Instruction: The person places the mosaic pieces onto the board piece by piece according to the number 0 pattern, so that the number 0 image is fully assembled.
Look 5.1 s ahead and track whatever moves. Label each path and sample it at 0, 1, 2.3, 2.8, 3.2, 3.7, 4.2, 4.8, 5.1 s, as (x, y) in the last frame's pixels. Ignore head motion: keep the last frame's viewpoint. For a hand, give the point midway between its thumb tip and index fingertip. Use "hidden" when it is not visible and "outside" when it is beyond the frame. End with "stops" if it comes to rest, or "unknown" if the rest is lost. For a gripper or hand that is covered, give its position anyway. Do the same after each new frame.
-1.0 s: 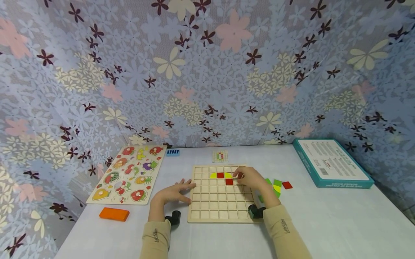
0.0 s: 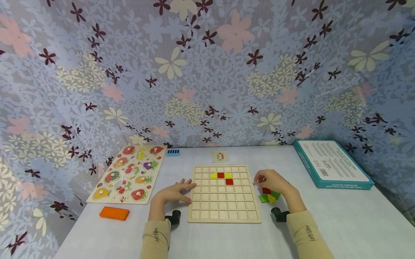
red square tile: (267, 191) (265, 189) (254, 181) (249, 182) (244, 182) (238, 183) (234, 184) (230, 189) (230, 189)
right hand: (261, 183) (267, 189) (258, 180) (253, 179) (247, 179) (242, 180) (238, 180) (235, 184) (235, 185)

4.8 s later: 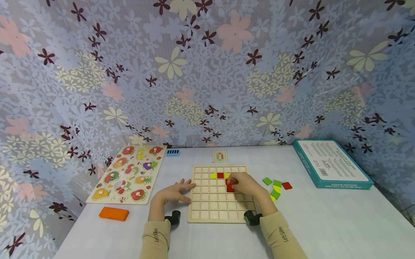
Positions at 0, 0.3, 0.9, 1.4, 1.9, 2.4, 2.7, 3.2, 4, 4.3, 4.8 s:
red square tile: (287, 186) (287, 186) (287, 186) (287, 186) (287, 186) (287, 186) (287, 186) (287, 186) (287, 186) (287, 186) (277, 181)
right hand: (235, 184) (235, 185) (237, 186) (242, 183) (255, 180) (264, 182) (271, 182) (283, 184) (289, 186) (288, 185) (278, 180)

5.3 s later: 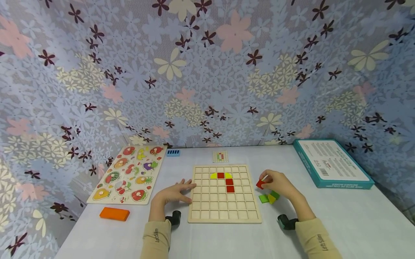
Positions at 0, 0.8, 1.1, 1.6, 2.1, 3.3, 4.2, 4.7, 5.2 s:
red square tile: (261, 185) (242, 189) (238, 191) (232, 196) stops
right hand: (265, 182) (246, 186) (242, 189) (237, 192) (237, 193) (248, 190) (273, 187) (282, 189) (283, 191)

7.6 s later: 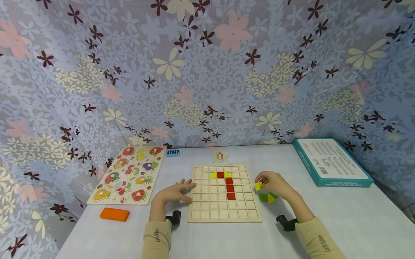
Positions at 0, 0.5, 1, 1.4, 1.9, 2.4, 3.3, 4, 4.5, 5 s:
yellow quarter-circle tile: (258, 186) (249, 189) (235, 201) (233, 203) stops
right hand: (262, 185) (253, 189) (241, 199) (239, 201) (238, 202) (239, 200) (261, 194) (273, 192) (278, 195) (281, 195)

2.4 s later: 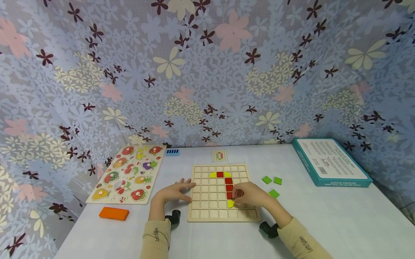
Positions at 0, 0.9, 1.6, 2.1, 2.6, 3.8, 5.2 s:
green square tile: (274, 194) hidden hidden (274, 193) (278, 192) (262, 189) (239, 191)
right hand: (239, 199) (260, 193) (272, 192) (278, 194) (280, 195) (265, 187) (241, 187)

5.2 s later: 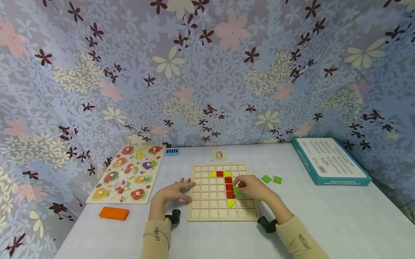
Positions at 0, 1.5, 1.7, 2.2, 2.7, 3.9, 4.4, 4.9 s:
green square tile: (238, 191) (222, 203) stops
right hand: (240, 187) (227, 198) (227, 199) (227, 199) (236, 193) (267, 193) stops

